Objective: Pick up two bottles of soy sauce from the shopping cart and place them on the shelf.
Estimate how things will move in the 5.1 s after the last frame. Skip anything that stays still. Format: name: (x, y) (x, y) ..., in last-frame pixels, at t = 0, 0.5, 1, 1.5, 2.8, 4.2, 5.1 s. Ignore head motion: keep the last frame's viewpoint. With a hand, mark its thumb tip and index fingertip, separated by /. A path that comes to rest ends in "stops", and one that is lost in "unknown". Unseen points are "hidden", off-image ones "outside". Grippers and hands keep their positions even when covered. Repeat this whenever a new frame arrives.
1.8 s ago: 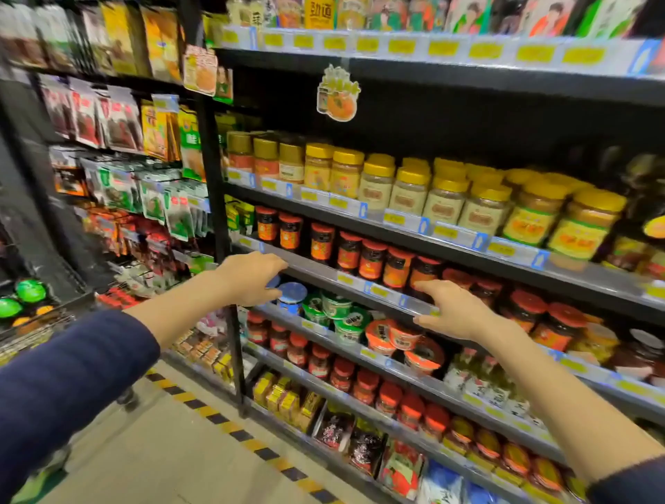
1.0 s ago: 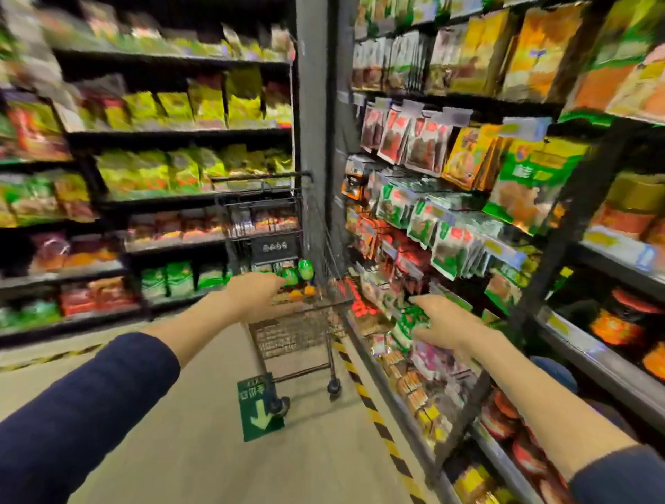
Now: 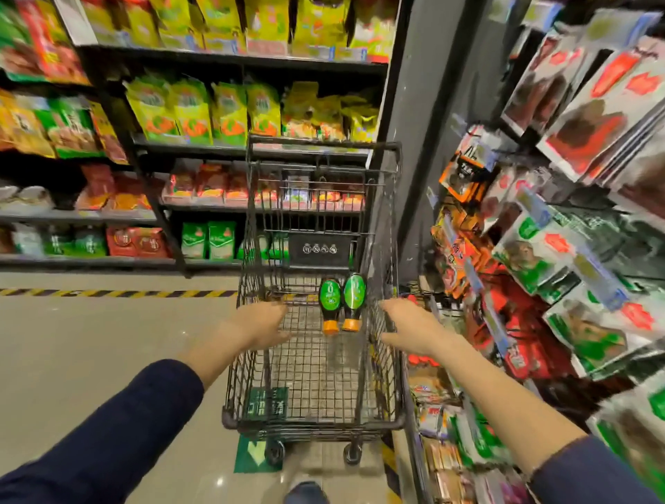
green-label oyster sauce squeeze bottle with orange cap: (330, 299) (330, 299) (330, 299) (330, 299) (315, 273) (458, 158) hidden
green-label oyster sauce squeeze bottle with orange cap: (354, 296) (354, 296) (354, 296) (354, 296) (346, 266) (632, 211) hidden
left hand: (294, 332)/(285, 308) (307, 292)/(298, 290) (330, 311)/(315, 314) (335, 312)/(326, 314) (320, 286)/(314, 290) (435, 205)/(439, 192) unknown
right hand: (381, 330)/(380, 301) (346, 277)/(353, 273) (349, 305)/(355, 300) (342, 311)/(356, 310) (337, 273)/(344, 280) (562, 255)/(592, 235) unknown

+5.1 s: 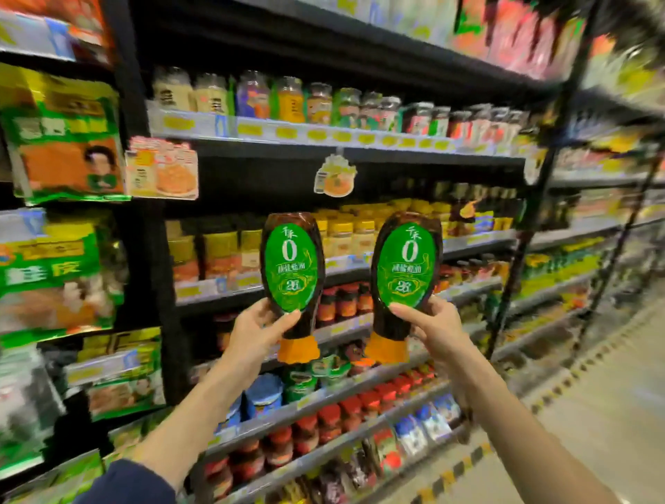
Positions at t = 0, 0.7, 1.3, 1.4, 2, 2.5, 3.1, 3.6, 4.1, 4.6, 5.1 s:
green-label oyster sauce squeeze bottle with orange cap: (293, 277) (515, 261) (563, 229) (571, 231) (613, 230) (575, 225) (547, 216) (544, 216) (544, 221) (544, 217) (562, 206)
green-label oyster sauce squeeze bottle with orange cap: (404, 277) (613, 277) outside outside outside (617, 225) (557, 206) (535, 215) (527, 215) (533, 214) (570, 207)
left hand: (293, 314)/(290, 300) (513, 288)/(511, 273) (557, 249)/(557, 238) (566, 250)/(566, 239) (609, 250)/(606, 238) (573, 243)/(569, 232) (551, 232)/(539, 223) (551, 229)/(535, 224) (551, 234)/(537, 227) (551, 230)/(538, 224) (560, 221)/(545, 215)
right hand: (379, 314)/(382, 299) (593, 297)/(600, 288) (638, 269)/(648, 261) (646, 269)/(657, 260) outside (608, 239)/(612, 231) (552, 219)/(552, 212) (538, 227)/(533, 221) (528, 227)/(525, 219) (538, 219)/(530, 206) (573, 197)/(556, 188)

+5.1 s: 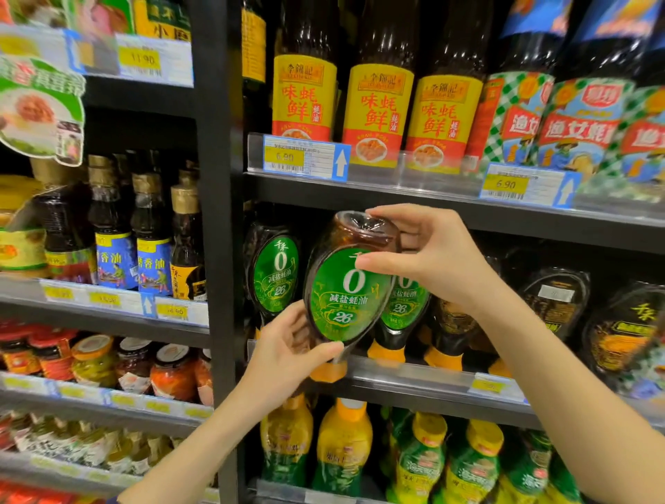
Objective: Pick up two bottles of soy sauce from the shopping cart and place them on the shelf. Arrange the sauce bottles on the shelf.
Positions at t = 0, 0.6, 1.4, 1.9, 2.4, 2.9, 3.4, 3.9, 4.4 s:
green-label oyster sauce squeeze bottle with orange cap: (348, 291) (338, 296) (329, 289) stops
left hand: (345, 345)/(333, 303) (334, 330)/(324, 297) (335, 325)/(313, 310) (338, 325)/(314, 305) (350, 328)/(300, 275) (344, 327)/(300, 273) (348, 325)/(301, 276) (340, 332)/(302, 275) (197, 438)/(213, 376)
right hand: (359, 264)/(359, 214) (349, 278)/(355, 233) (327, 253)/(341, 221) (361, 253)/(385, 217) (375, 334)/(434, 281) (382, 337)/(435, 276) (380, 333)/(435, 282) (379, 340)/(429, 291) (318, 454)/(340, 399)

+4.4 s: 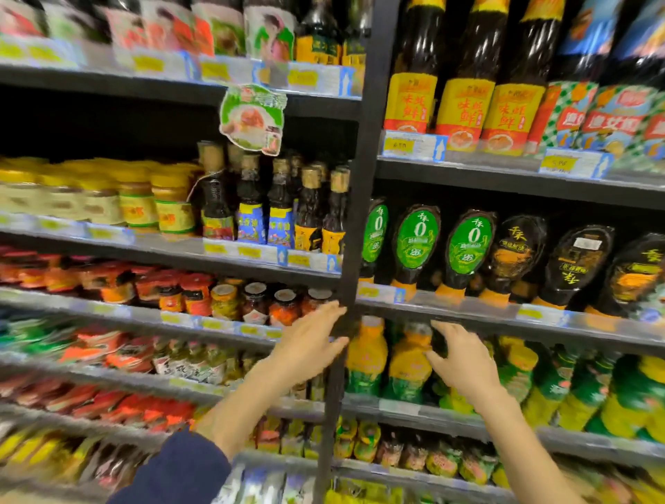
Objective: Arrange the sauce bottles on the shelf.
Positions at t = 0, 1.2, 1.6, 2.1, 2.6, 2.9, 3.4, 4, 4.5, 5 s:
left hand: (352, 331)/(350, 298) (83, 253)/(79, 222) (98, 222)/(102, 196) (123, 231)/(141, 212) (135, 234)/(151, 213) (142, 233)/(154, 212) (84, 208)/(100, 202) (38, 213)/(41, 174) (58, 224)/(63, 182) (59, 222)/(62, 180)
right hand: (425, 345)/(434, 314) (145, 243)/(161, 219) (154, 223)/(186, 207) (156, 223)/(187, 222) (155, 225)/(190, 221) (156, 224)/(189, 220) (151, 211)/(175, 203) (85, 205)/(100, 168) (98, 217)/(108, 182) (104, 216)/(112, 178)

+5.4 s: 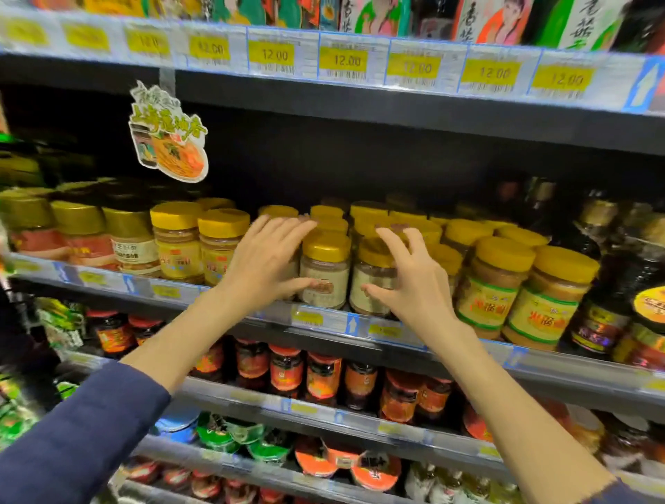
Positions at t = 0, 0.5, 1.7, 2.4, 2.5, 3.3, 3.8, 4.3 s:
left hand: (315, 286)/(307, 224) (250, 295)/(264, 230) (190, 264)/(192, 193) (171, 274)/(167, 214) (174, 271)/(167, 214) (75, 252)/(70, 185) (83, 259)/(87, 193) (93, 248)/(86, 182)
right hand: (364, 288)/(375, 230) (321, 303)/(329, 249) (246, 274)/(256, 213) (232, 292)/(234, 229) (229, 280)/(233, 221) (133, 251)/(128, 190) (145, 277)/(149, 217) (149, 277)/(154, 217)

